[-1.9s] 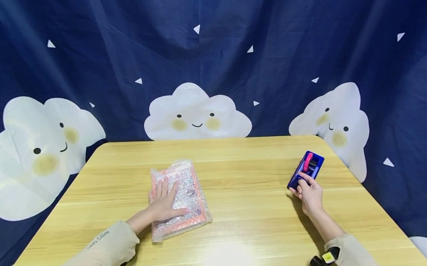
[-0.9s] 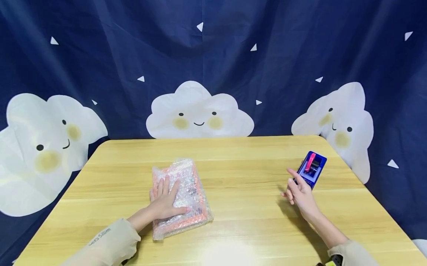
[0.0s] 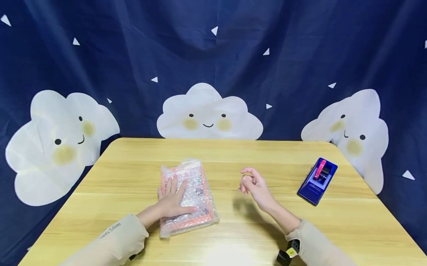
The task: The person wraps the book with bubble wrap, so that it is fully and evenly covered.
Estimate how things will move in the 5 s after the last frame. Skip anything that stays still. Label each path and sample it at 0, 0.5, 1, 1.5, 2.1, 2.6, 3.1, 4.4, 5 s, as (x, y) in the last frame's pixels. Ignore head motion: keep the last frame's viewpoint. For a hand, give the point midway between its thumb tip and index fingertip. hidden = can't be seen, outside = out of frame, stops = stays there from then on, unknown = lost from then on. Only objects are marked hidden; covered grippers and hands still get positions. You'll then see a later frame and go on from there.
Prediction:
piece of clear tape: (242, 173) (234, 184) (227, 181) (215, 177) (198, 183) (196, 187) stops
right hand: (240, 177) (235, 180) (234, 175) (223, 175) (203, 181) (204, 180) (199, 185) (194, 199) (195, 199)

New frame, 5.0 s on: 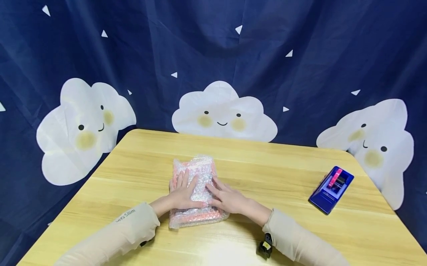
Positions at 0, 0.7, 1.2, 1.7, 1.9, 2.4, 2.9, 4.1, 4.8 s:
right hand: (205, 195) (199, 202) (205, 190) (200, 200) (200, 201) (203, 197) (206, 187) (207, 195) (208, 189)

